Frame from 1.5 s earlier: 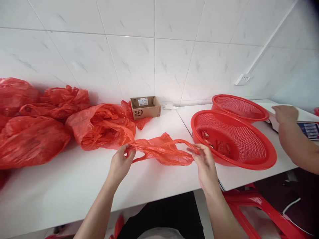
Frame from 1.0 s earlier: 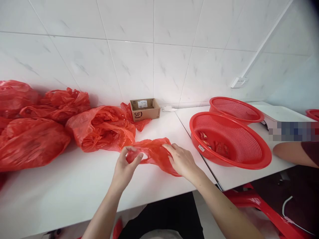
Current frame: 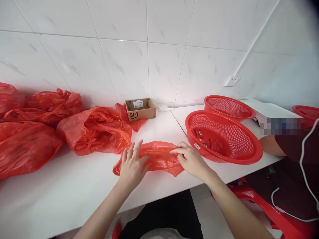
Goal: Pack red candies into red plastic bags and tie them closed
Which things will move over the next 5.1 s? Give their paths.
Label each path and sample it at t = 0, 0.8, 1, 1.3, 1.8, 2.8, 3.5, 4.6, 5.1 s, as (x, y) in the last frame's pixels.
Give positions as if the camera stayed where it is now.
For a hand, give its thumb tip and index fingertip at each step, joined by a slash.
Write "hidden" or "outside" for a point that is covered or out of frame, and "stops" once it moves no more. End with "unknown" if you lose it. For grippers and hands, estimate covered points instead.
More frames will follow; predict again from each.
red plastic bag: (157, 157) (170, 179) (168, 172) (165, 165) (173, 169) (170, 172) (161, 172) (172, 170) (172, 170)
small red and gold candy packet: hidden hidden hidden (188, 128) (166, 172) stops
bunch of red and white candy packets: hidden (211, 147) (211, 147) (211, 147) (211, 147) (185, 148) (166, 153) (168, 161) (168, 161)
left hand: (147, 161)/(148, 160) (142, 163)/(144, 155) (144, 160)/(144, 153) (149, 156)/(146, 149) (151, 166)/(149, 150) (147, 181)/(146, 165) (144, 177)/(145, 161) (147, 179)/(148, 162) (146, 180)/(146, 162)

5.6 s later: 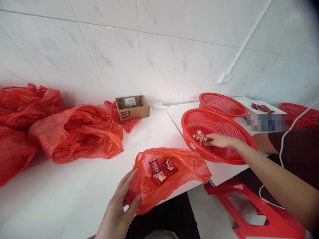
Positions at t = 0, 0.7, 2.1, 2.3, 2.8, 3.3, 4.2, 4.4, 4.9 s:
red plastic bag: (167, 177) (158, 182) (159, 178) (161, 178) (166, 178) stops
red plastic mesh basket: (218, 136) (218, 136) (218, 136) (218, 136) (218, 136) (218, 136) (220, 136) (230, 144) (228, 142)
red patterned candy packets: (200, 137) (159, 158) (160, 169) (160, 169) (162, 172) stops
left hand: (138, 190)/(138, 169) (138, 184)/(133, 164) (137, 185)/(129, 165) (138, 185)/(131, 164) (139, 183)/(131, 163) (143, 179)/(134, 162) (144, 185)/(131, 165) (146, 183)/(134, 163) (146, 183)/(128, 163)
right hand: (202, 141)/(203, 141) (163, 168)/(158, 167) (183, 169)/(173, 167) (174, 175)/(167, 160) (188, 143)/(177, 134) (193, 135)/(193, 134) (210, 160)/(205, 150) (206, 172)/(197, 159) (202, 155)/(196, 144)

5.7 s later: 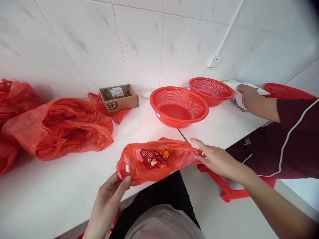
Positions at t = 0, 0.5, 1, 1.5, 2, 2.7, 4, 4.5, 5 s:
red plastic bag: (157, 161) (137, 166) (124, 196) (114, 201) (96, 215) (114, 186) (138, 154) (140, 164) (139, 163)
left hand: (130, 176)/(131, 177) (57, 138)/(62, 136) (34, 157)/(46, 149) (24, 163)/(45, 151) (33, 161)/(51, 127) (129, 135)/(134, 155) (109, 172)/(118, 174) (124, 154)/(126, 160) (124, 150)/(128, 153)
right hand: (196, 155)/(189, 141) (209, 89)/(203, 79) (179, 169)/(161, 149) unknown

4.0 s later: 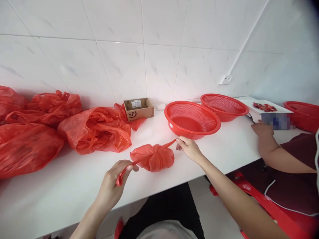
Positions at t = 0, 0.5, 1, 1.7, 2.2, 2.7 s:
red plastic bag: (154, 158) (153, 168) (152, 167) (151, 160) (152, 162) (153, 163)
left hand: (131, 168)/(136, 172) (141, 157)/(142, 163) (140, 153)/(143, 157) (145, 151)/(141, 151) (145, 154)/(142, 152) (144, 154)/(142, 153)
right hand: (178, 139)/(179, 148) (161, 148)/(162, 152) (156, 149)/(161, 150) (153, 142)/(157, 144) (154, 144)/(157, 147) (158, 144)/(161, 148)

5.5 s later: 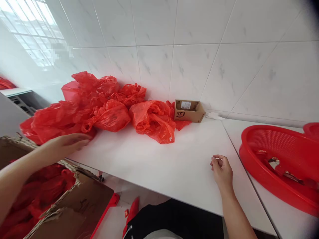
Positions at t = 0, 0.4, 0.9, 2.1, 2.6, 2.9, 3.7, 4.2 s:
red plastic bag: hidden hidden hidden (170, 132) (183, 133) (201, 143) (197, 164) (203, 167)
large red bag of spare plastic bags: (153, 119) (153, 117) (150, 121) (153, 122) (146, 120) (150, 117) stops
left hand: (94, 137)/(95, 138) (161, 133)/(160, 128) (155, 132)/(153, 127) (158, 143)/(158, 141) (161, 140)/(164, 136) (171, 134)/(173, 130) (166, 145)/(167, 138) (170, 152)/(172, 154)
right hand: (213, 158)/(213, 158) (213, 157)/(212, 158) (181, 149)/(180, 143) (184, 135)/(180, 128) (202, 122)/(201, 126) (214, 132)/(213, 135) (248, 156)/(246, 157) (287, 182)/(289, 173)

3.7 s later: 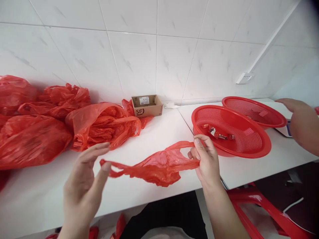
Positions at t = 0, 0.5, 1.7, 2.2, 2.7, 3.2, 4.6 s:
red plastic bag: (157, 167) (167, 162) (164, 176) (171, 184) (170, 180) (160, 181) (159, 177)
bunch of red, white and yellow candy packets: (214, 132) (214, 132) (214, 132) (214, 132) (219, 127) (170, 176) (172, 166)
left hand: (118, 161)/(118, 152) (136, 159)/(139, 160) (139, 169)/(138, 156) (142, 170)/(143, 159) (140, 167)/(142, 159) (145, 171)/(145, 158) (138, 176)/(139, 160)
right hand: (195, 140)/(194, 141) (218, 152)/(218, 144) (220, 156)/(216, 139) (215, 136)/(215, 127) (215, 126)/(216, 123) (170, 182)/(169, 168) (174, 167)/(169, 153)

